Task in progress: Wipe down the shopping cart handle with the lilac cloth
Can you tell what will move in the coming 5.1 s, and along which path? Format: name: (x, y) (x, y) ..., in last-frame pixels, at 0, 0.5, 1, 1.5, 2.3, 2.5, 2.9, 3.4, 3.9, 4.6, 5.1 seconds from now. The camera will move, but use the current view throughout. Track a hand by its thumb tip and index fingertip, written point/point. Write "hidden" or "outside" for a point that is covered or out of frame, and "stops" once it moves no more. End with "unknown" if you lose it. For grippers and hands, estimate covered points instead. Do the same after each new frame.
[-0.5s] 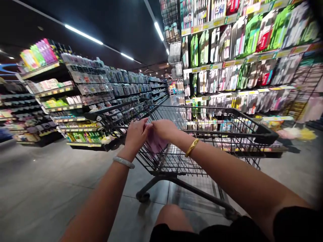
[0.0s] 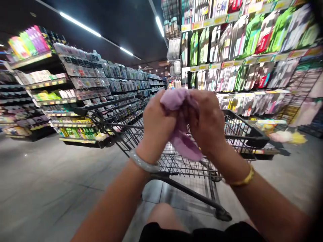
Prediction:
lilac cloth: (180, 121) (206, 132) (203, 134) (206, 135) (225, 135) (231, 135) (220, 136) (230, 137) (239, 136) (224, 138) (226, 138)
black wire shopping cart: (177, 145) (166, 136) (167, 136) (169, 137) (174, 136) (174, 135) (174, 135) (176, 136) stops
left hand: (176, 108)/(174, 105) (200, 124)/(195, 129) (195, 129)/(190, 135) (197, 128)/(192, 135) (199, 127)/(196, 137) (200, 127)/(196, 137) (200, 126)/(197, 137) (208, 129)/(205, 135) stops
right hand: (188, 109)/(187, 94) (215, 138)/(210, 124) (212, 138)/(206, 131) (214, 138)/(209, 129) (234, 140)/(228, 131) (237, 139)/(233, 131) (227, 141)/(224, 134) (237, 140)/(233, 133) (241, 140)/(239, 133) (232, 144)/(227, 138) (231, 144)/(227, 140)

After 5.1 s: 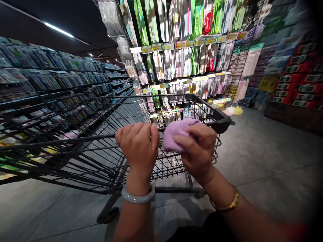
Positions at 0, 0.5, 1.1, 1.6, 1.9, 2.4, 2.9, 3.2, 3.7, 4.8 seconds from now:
lilac cloth: (178, 134) (171, 136) (173, 145) (181, 135) (159, 140) (166, 137) (169, 137) (163, 138) (165, 137) (179, 129)
black wire shopping cart: (136, 138) (136, 140) (131, 142) (124, 144) (124, 144) (124, 154) (125, 155) (127, 154) (127, 154) (123, 154)
left hand: (154, 126)/(154, 136) (156, 128)/(156, 130) (151, 128)/(151, 132) (140, 131)/(144, 131) (128, 130)/(128, 139) (152, 139)/(157, 139) (143, 137)/(144, 146) (147, 137)/(149, 141) (133, 141)/(140, 143) (135, 135)/(137, 142)
right hand: (185, 141)/(179, 137) (175, 147)/(167, 144) (175, 150)/(169, 148) (182, 138)/(180, 133) (170, 143)/(164, 137) (172, 141)/(167, 131) (183, 140)/(174, 131) (178, 140)/(167, 130) (176, 141)/(170, 133) (182, 138)/(182, 122)

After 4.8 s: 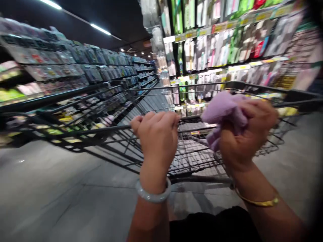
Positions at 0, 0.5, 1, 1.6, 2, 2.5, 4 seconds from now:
lilac cloth: (223, 116) hidden hidden (190, 133) (196, 134) (226, 128) (214, 140)
black wire shopping cart: (167, 131) (149, 146) (153, 141) (161, 131) (167, 131) (177, 129) (182, 129)
left hand: (178, 116)/(177, 123) (165, 132)/(173, 139) (158, 122)/(163, 128) (160, 118)/(160, 127) (161, 112)/(157, 127) (186, 111)/(182, 123) (179, 112)/(173, 126)

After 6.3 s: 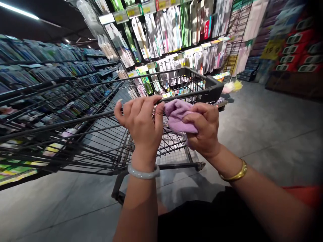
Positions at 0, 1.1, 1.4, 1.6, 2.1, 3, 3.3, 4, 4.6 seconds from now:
lilac cloth: (180, 116) (186, 113) (176, 126) (168, 131) (159, 145) (151, 165) (147, 171) (163, 136) (162, 118)
black wire shopping cart: (124, 124) (121, 122) (117, 123) (110, 123) (101, 128) (101, 137) (96, 133) (102, 127) (102, 128)
left hand: (165, 104)/(163, 100) (158, 101)/(162, 102) (162, 100)/(161, 113) (141, 102)/(147, 120) (144, 107)/(150, 130) (132, 114)/(129, 141) (129, 115)/(126, 142) (145, 119)/(135, 137) (137, 122)/(130, 141)
right hand: (183, 128)/(179, 125) (187, 125)/(187, 122) (179, 134)/(178, 131) (174, 140)/(172, 139) (165, 152)/(163, 149) (150, 174)/(147, 173) (153, 178)/(151, 175) (168, 136)/(167, 128) (165, 118)/(155, 102)

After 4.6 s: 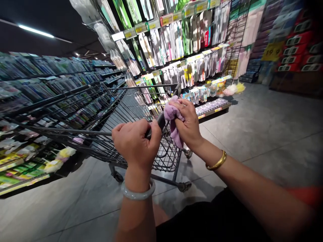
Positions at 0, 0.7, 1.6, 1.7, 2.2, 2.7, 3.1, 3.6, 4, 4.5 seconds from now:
lilac cloth: (174, 118) (157, 124) (168, 118) (165, 122) (162, 125) (167, 138) (167, 140) (166, 141) (163, 143) (163, 146)
black wire shopping cart: (127, 128) (127, 126) (128, 128) (128, 128) (129, 128) (121, 132) (115, 139) (111, 142) stops
left hand: (154, 122)/(149, 139) (140, 127)/(138, 146) (140, 126)/(140, 144) (140, 126)/(141, 144) (141, 125)/(143, 142) (143, 124)/(145, 141) (142, 125)/(143, 142) (138, 126)/(141, 141) (134, 126)/(136, 145) (128, 130)/(134, 144)
right hand: (176, 119)/(168, 105) (163, 128)/(152, 119) (172, 125)/(162, 117) (170, 128)/(160, 120) (169, 135)/(160, 129) (168, 145)/(161, 142) (168, 142)/(163, 139) (168, 143)/(163, 139) (167, 145)/(161, 143) (167, 148)/(160, 145)

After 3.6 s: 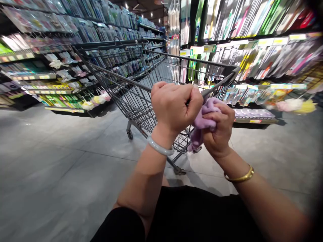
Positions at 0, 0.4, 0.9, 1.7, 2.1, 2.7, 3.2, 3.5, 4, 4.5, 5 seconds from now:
lilac cloth: (204, 121) (200, 121) (196, 125) (197, 126) (188, 135) (197, 125) (192, 124) (193, 124) (170, 125) (152, 125) (145, 103)
black wire shopping cart: (159, 94) (156, 94) (158, 93) (161, 93) (162, 93) (161, 94) (163, 95) (165, 94) (153, 95) (140, 97) (140, 93)
left hand: (195, 88)/(187, 107) (189, 87)/(182, 108) (182, 88)/(178, 107) (205, 88)/(188, 105) (196, 90)/(177, 107) (198, 90)/(182, 103) (190, 92)/(179, 105) (183, 90)/(170, 105) (164, 96)/(153, 111) (141, 101)/(135, 115) (132, 101)/(127, 116)
right hand: (205, 124)/(205, 117) (202, 126)/(199, 120) (199, 129)/(195, 122) (200, 129)/(196, 122) (193, 134)/(189, 129) (198, 131)/(195, 124) (190, 133)/(186, 129) (190, 131)/(186, 125) (170, 133)/(165, 128) (153, 126)/(147, 121) (153, 110)/(144, 102)

